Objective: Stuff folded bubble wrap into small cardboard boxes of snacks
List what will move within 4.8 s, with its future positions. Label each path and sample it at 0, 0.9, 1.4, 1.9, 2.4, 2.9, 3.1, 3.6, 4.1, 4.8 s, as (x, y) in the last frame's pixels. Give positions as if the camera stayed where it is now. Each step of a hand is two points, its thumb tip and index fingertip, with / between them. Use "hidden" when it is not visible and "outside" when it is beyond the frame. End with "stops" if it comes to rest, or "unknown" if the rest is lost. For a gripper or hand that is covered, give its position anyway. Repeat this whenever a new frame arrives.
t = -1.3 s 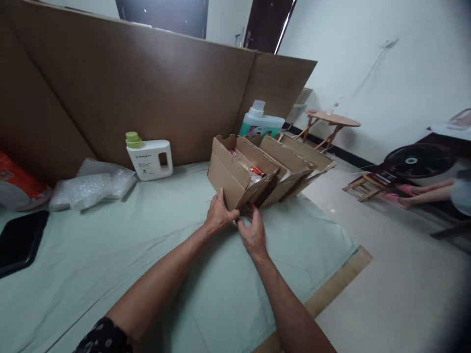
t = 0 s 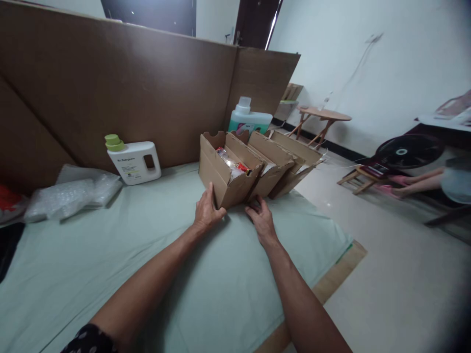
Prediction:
small cardboard box of wrapped snacks: (229, 173) (215, 169) stops
small cardboard box of red snack packets: hidden outside outside outside hidden hidden outside (71, 249) (92, 251) outside
bubble wrap strip: (68, 198) (68, 198) (68, 198) (68, 198) (68, 198) (68, 198) (68, 198) (68, 198) (69, 188) (163, 260)
left hand: (223, 209)/(210, 183) (208, 352)/(206, 297) outside unknown
right hand: (245, 205)/(253, 194) (214, 240)/(216, 227) outside outside outside outside outside (120, 271)/(129, 247) (72, 197)/(63, 185) (163, 252)/(178, 259)

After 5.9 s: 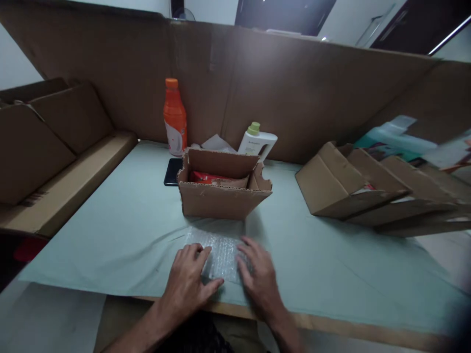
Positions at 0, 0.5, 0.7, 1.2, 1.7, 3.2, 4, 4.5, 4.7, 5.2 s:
small cardboard box of red snack packets: (221, 185) (221, 185) (221, 185) (221, 187) (228, 169) (225, 172) stops
bubble wrap strip: (219, 255) (208, 254) (206, 252) (211, 249) (211, 249) (209, 281) (214, 249) stops
left hand: (209, 266)/(208, 249) (158, 242)/(155, 233) (152, 246)/(151, 233) (184, 218)/(180, 199) (197, 192)/(195, 176) (189, 332)/(193, 307) (195, 271)/(198, 244) (197, 281)/(199, 257) (193, 280)/(199, 261) (197, 277)/(202, 258)
right hand: (240, 255)/(235, 247) (257, 262)/(261, 254) (257, 256)/(255, 252) (242, 222)/(248, 208) (242, 194)/(247, 187) (235, 259)/(225, 233) (222, 275)/(227, 254) (221, 289)/(211, 282) (220, 279)/(212, 273) (220, 280)/(214, 273)

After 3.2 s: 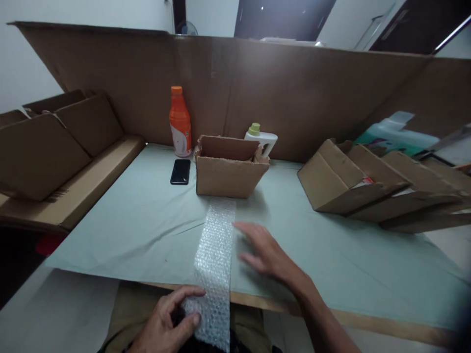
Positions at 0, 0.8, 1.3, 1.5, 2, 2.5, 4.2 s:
bubble wrap strip: (214, 270) (218, 241) (216, 239) (216, 241) (216, 240) (216, 243) (271, 235)
left hand: (196, 313)/(199, 293) (200, 261)/(203, 237) (203, 269)/(205, 247) (199, 268)/(205, 251) (202, 266)/(207, 248) (206, 261)/(210, 242) (210, 185)/(218, 183)
right hand: (238, 250)/(229, 225) (227, 265)/(231, 246) (226, 277)/(215, 270) (224, 267)/(217, 262) (224, 269)/(218, 261) (222, 268)/(219, 256) (280, 241)/(278, 235)

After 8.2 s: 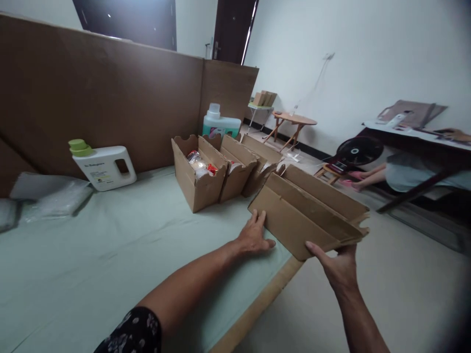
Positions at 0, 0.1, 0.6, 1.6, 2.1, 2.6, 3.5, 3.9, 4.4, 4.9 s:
small cardboard box of red snack packets: (305, 214) (304, 210) (301, 204) hidden hidden hidden hidden hidden hidden (167, 266)
small cardboard box with white carton: hidden hidden hidden hidden outside outside (100, 238) (83, 244) outside outside
bubble wrap strip: (6, 215) (6, 215) (6, 215) (6, 215) (6, 215) (6, 215) (6, 215) (3, 201) outside outside
left hand: (276, 247)/(262, 212) (275, 241)/(263, 209) (273, 237)/(262, 208) unknown
right hand: (305, 239)/(333, 227) (304, 234)/(331, 222) (300, 230)/(319, 219) outside outside/(11, 349) outside (118, 261)/(130, 245) (115, 265)/(125, 246) (100, 274)/(112, 262) outside

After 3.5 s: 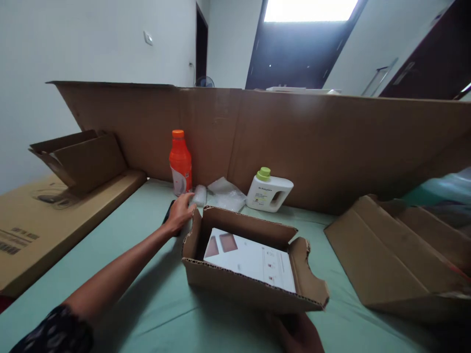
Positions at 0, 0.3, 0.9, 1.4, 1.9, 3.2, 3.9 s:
small cardboard box with white carton: (249, 263) (248, 264) (227, 262) (227, 262) (227, 262) (227, 262) (231, 243)
bubble wrap strip: (199, 195) (203, 194) (139, 323) outside outside outside outside
left hand: (194, 205)/(195, 197) (204, 198)/(201, 191) (117, 329)/(137, 297) outside unknown
right hand: (269, 308)/(269, 290) (267, 310)/(266, 288) (277, 326)/(272, 310) outside outside outside (253, 278)/(257, 261)

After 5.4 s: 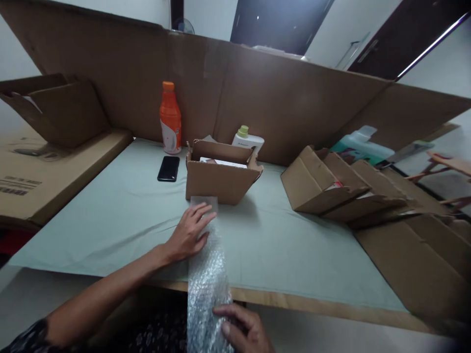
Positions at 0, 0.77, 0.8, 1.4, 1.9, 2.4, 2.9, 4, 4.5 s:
bubble wrap strip: (208, 279) (204, 237) (205, 237) (201, 233) (199, 242) (201, 242) (196, 247) (223, 141) (197, 162)
left hand: (205, 233)/(216, 217) (192, 255)/(192, 230) (192, 255)/(193, 230) (191, 253)/(195, 237) (188, 252)/(192, 238) (190, 244)/(195, 230) (189, 248)/(183, 226) (197, 172)/(201, 171) (196, 173)/(202, 170)

